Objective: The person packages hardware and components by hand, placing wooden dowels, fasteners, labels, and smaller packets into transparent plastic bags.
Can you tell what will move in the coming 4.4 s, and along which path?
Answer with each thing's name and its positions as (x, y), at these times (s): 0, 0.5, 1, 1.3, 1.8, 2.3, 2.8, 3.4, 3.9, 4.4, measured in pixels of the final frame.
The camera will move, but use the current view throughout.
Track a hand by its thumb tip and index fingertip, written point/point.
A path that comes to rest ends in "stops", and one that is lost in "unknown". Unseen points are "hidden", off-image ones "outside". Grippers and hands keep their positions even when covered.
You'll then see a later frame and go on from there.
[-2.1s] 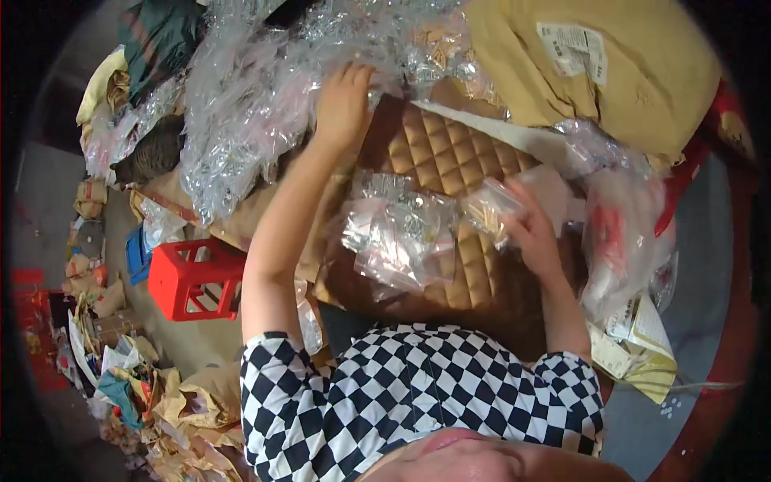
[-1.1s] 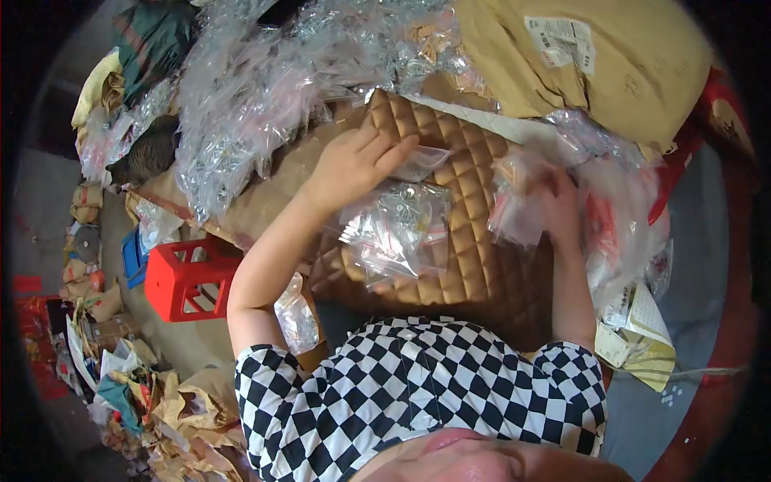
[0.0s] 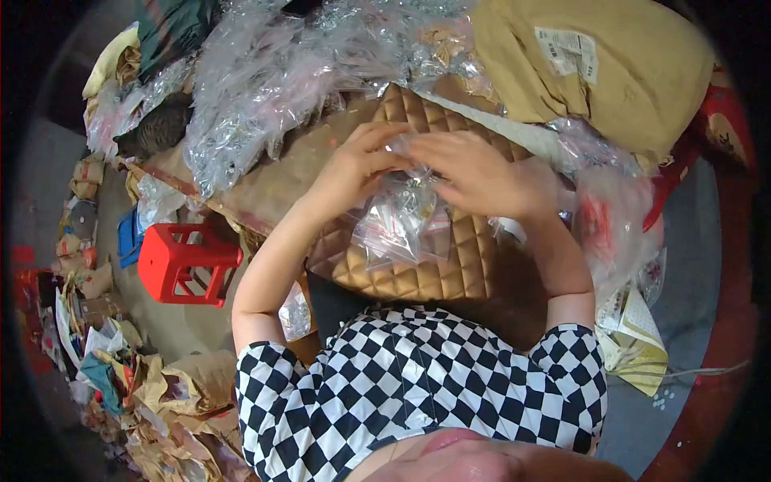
clear zip bag of screws: (402, 154) (409, 148) (420, 152) (436, 160) (428, 138) (428, 174) stops
small packet of wooden dowels: hidden hidden hidden hidden hidden hidden hidden hidden (456, 99) (380, 154)
small clear packet of fasteners: hidden hidden hidden hidden hidden hidden hidden (399, 124) (429, 134) (388, 166)
left hand: (388, 170)/(408, 162) (382, 161)/(395, 140) (418, 172)/(420, 149) (435, 161)/(436, 146) (397, 114)/(400, 104) (412, 173)/(411, 161) (424, 133)/(424, 121) (391, 114)/(397, 113) (411, 130)/(416, 125) (370, 155)/(374, 146)
right hand: (435, 177)/(417, 152) (444, 160)/(439, 151) (451, 151)/(456, 146) (455, 154)/(460, 142) (467, 139)/(472, 130) (438, 79)/(432, 71) (439, 72)/(437, 69) (466, 90)/(468, 87) (472, 87)/(464, 82) (556, 160)/(565, 156)

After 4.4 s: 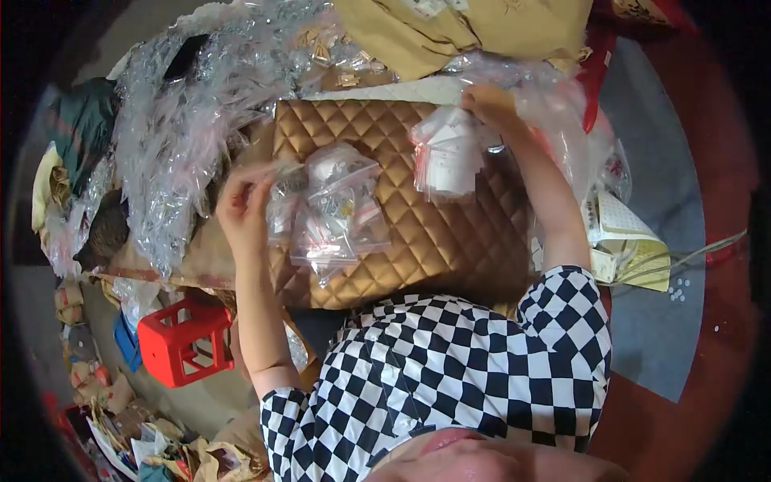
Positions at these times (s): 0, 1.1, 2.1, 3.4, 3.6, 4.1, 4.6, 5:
small packet of wooden dowels: (275, 176) (297, 208) (424, 151) hidden hidden hidden hidden hidden
left hand: (267, 181)/(265, 171) (279, 211)/(279, 204) (228, 98)/(226, 94) (286, 249)/(300, 229) (269, 242)/(274, 224) (282, 231)/(277, 217) (281, 219)/(270, 197) (310, 219)/(290, 205)
right hand: (466, 99)/(475, 92) (473, 190)/(476, 176) (446, 146)/(444, 129) (335, 211)/(322, 206) (322, 188)/(310, 181) (298, 174)/(293, 170) (301, 167)/(293, 163) (299, 184)/(291, 184)

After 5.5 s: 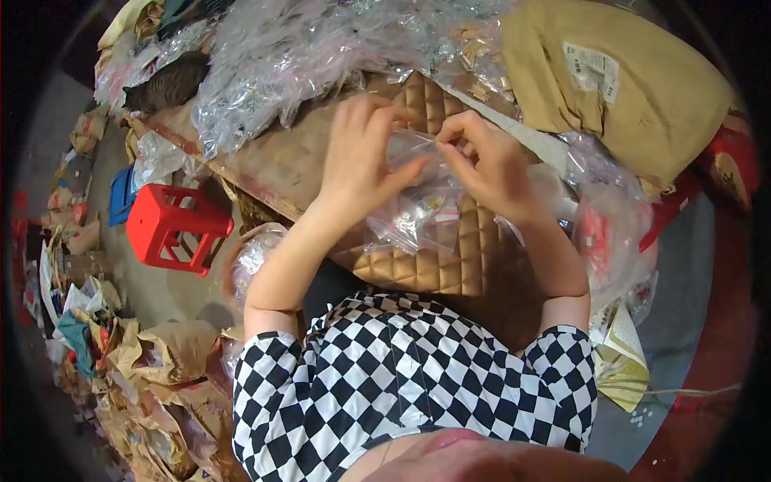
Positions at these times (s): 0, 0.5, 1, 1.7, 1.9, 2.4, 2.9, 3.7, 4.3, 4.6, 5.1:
clear zip bag of screws: (417, 157) (412, 163) (414, 160) (425, 180) (426, 179) (402, 148) (405, 156) (401, 147) (398, 141) stops
small packet of wooden dowels: hidden hidden hidden hidden hidden hidden hidden (403, 124) (436, 188) (423, 204) (423, 204)
left hand: (425, 164)/(421, 123) (396, 180)/(401, 163) (420, 195)/(418, 183) (421, 177)/(418, 161) (418, 179)/(418, 171) (362, 132)/(359, 121) (394, 172)/(396, 166) (390, 106)/(399, 107) (421, 177)/(431, 173) (406, 174)/(394, 137) (369, 210)/(373, 196)
right hand: (446, 144)/(449, 134) (433, 160)/(432, 139) (426, 176)/(421, 169) (446, 167)/(443, 157) (448, 176)/(446, 165) (441, 118)/(449, 107) (497, 89)/(497, 83) (459, 70)/(456, 61) (522, 136)/(514, 128) (575, 175)/(579, 178) (559, 215)/(559, 190)

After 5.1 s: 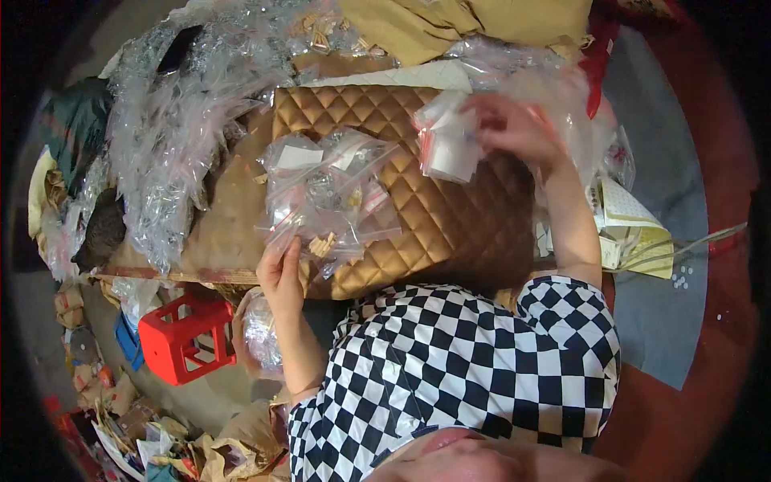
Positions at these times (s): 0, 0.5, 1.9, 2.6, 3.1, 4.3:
clear zip bag of screws: hidden hidden hidden (298, 157) (290, 164) (295, 173)
small packet of wooden dowels: (322, 245) (344, 248) (436, 143) (405, 104) hidden hidden
small fastener packet with white label: (472, 123) (443, 213) (448, 180) hidden hidden hidden
left hand: (295, 245)/(290, 231) (321, 248)/(323, 235) (191, 70)/(189, 70) (285, 187)/(286, 173) (310, 202)/(316, 187) (290, 216)/(284, 187)
right hand: (475, 135)/(461, 111) (465, 212)/(449, 196) (443, 142)/(440, 134) (421, 107)/(417, 91) (325, 167)/(308, 158) (318, 174)/(309, 171)

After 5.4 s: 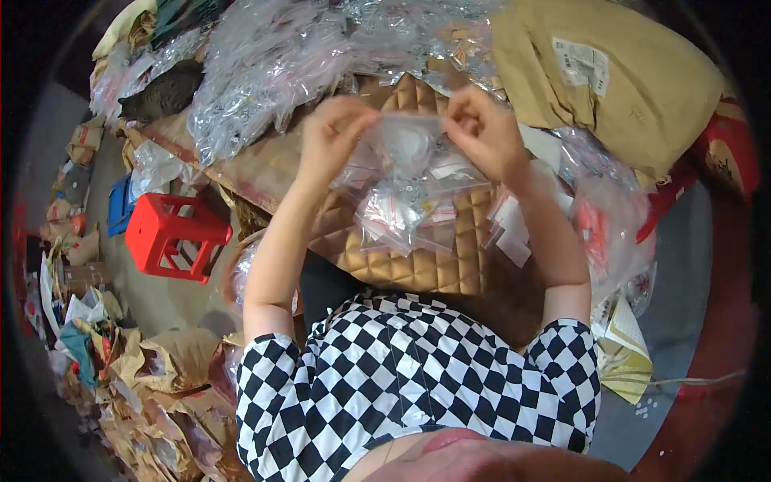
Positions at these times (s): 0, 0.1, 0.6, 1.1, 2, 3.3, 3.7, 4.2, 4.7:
clear zip bag of screws: (407, 145) (405, 125) (452, 169) stops
small packet of wooden dowels: hidden hidden hidden hidden (486, 84) (341, 99) (366, 116) (385, 173) (463, 166)
small fastener packet with white label: hidden hidden hidden hidden hidden hidden (579, 155) (512, 259) (445, 211)
left hand: (374, 121)/(369, 116) (375, 101)/(370, 98) (413, 165)/(419, 149) (429, 104)/(432, 91) (427, 107)/(436, 100) (346, 122)/(335, 94) (371, 137)/(367, 119) (379, 183)/(369, 188) (456, 168)/(444, 154)
right hand: (449, 127)/(453, 118) (460, 97)/(466, 87) (441, 85)/(430, 75) (446, 68)/(447, 63) (493, 77)/(494, 81) (554, 126)/(559, 125) (585, 158)/(589, 151) (516, 248)/(511, 230) (461, 177)/(454, 151)

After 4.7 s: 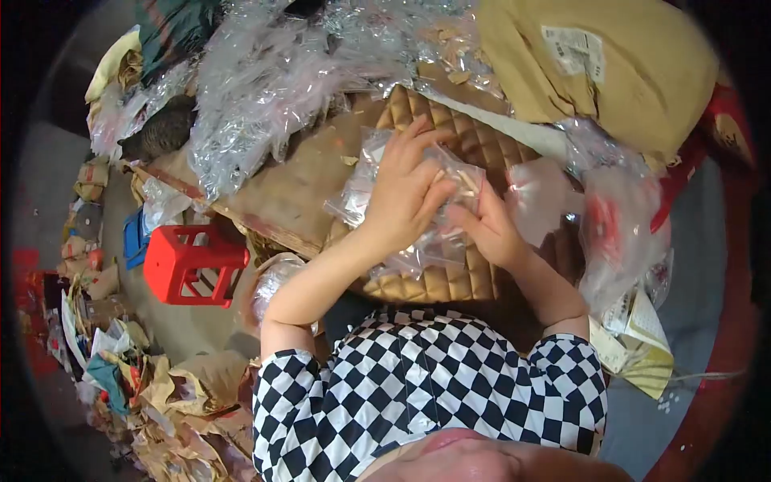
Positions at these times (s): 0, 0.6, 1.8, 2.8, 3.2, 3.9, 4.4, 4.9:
clear zip bag of screws: hidden hidden (418, 169) (432, 200) (431, 194) (446, 190) (457, 186) (452, 181)
small packet of wooden dowels: (460, 187) (529, 207) (525, 193) (440, 175) hidden hidden hidden hidden
small fastener packet with white label: (446, 235) (522, 224) (522, 227) hidden hidden hidden hidden hidden
left hand: (452, 190)/(438, 176) (355, 29)/(361, 20) (397, 136)/(408, 126) (413, 211)/(430, 203) (416, 216)/(439, 208) (431, 212)/(440, 193) (471, 192)/(472, 160) (416, 152)/(424, 139)
right hand: (459, 199)/(450, 169) (540, 210)/(538, 203) (535, 202)/(538, 188) (458, 172)/(450, 149) (465, 233)/(449, 208) (473, 204)/(473, 199) (486, 184)/(488, 178) (494, 186)/(501, 181)

